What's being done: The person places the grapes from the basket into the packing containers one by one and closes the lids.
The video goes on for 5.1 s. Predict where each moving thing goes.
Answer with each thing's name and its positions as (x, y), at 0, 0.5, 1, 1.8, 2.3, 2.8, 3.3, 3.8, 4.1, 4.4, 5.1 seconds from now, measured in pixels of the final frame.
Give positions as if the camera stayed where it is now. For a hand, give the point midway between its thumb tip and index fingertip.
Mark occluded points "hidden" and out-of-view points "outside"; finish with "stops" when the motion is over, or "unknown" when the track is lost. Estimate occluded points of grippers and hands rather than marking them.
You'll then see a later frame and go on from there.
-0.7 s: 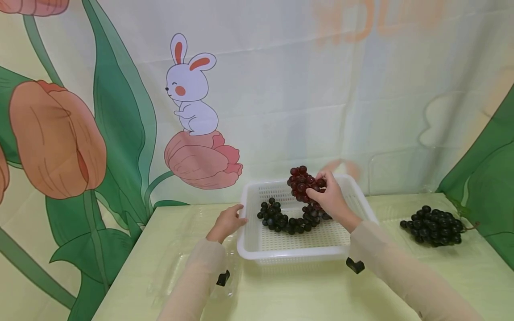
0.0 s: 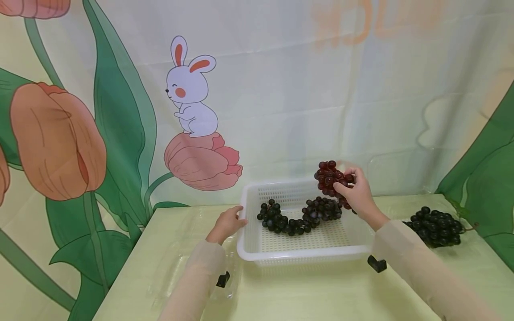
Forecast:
red grape bunch: (333, 182) (359, 180) (379, 185) (398, 202) (403, 213) (403, 215) (401, 217) (397, 219) (396, 221) stops
right hand: (324, 177) (346, 175) (364, 179) (380, 193) (386, 201) (386, 203) (383, 205) (377, 207) (373, 208) (369, 211) (365, 213)

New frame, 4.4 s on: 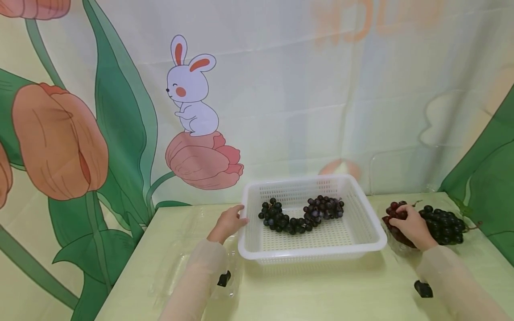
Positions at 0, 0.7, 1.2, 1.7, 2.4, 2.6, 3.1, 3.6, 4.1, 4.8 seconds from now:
right hand: (371, 209) (366, 212) (372, 209) (393, 199) (438, 200) (435, 203) (430, 207) (428, 209) (423, 216) (422, 222)

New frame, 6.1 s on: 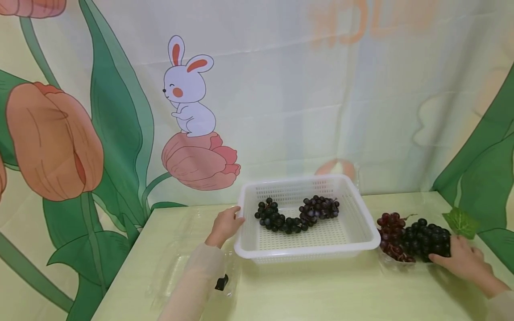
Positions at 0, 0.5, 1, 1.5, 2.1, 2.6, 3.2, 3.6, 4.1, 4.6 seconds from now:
left hand: (239, 207) (239, 207) (251, 210) (280, 217) (303, 227) (323, 246) (340, 259) (348, 257) (356, 256) (361, 258)
right hand: (413, 235) (412, 240) (418, 230) (431, 226) (438, 222) (435, 217) (427, 212) (417, 214) (413, 215) (414, 209)

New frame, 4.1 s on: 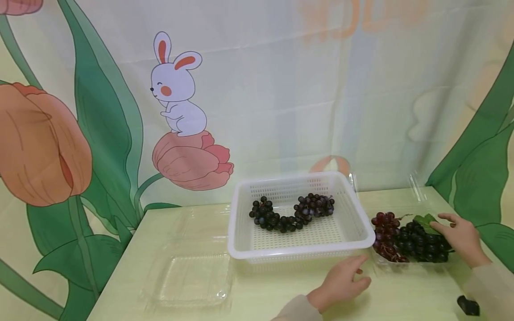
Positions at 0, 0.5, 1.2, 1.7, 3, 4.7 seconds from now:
clear plastic clamshell container: (406, 235) (406, 235) (406, 235) (406, 234) (411, 233) (416, 234)
left hand: (351, 254) (356, 256) (360, 258) stops
right hand: (408, 211) (409, 205) (404, 202) (403, 202) (409, 194) (414, 197)

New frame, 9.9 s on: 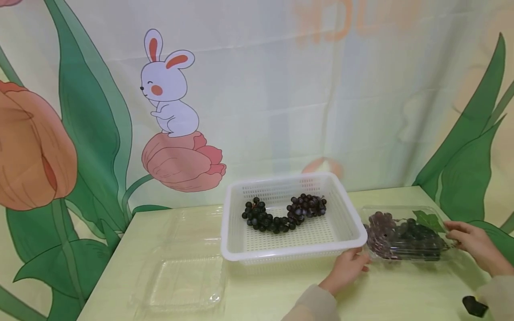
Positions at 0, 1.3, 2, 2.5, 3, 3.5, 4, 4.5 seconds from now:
right hand: (418, 216) (416, 216) (420, 218) (420, 218) (420, 219) (420, 219) (425, 225) (428, 233)

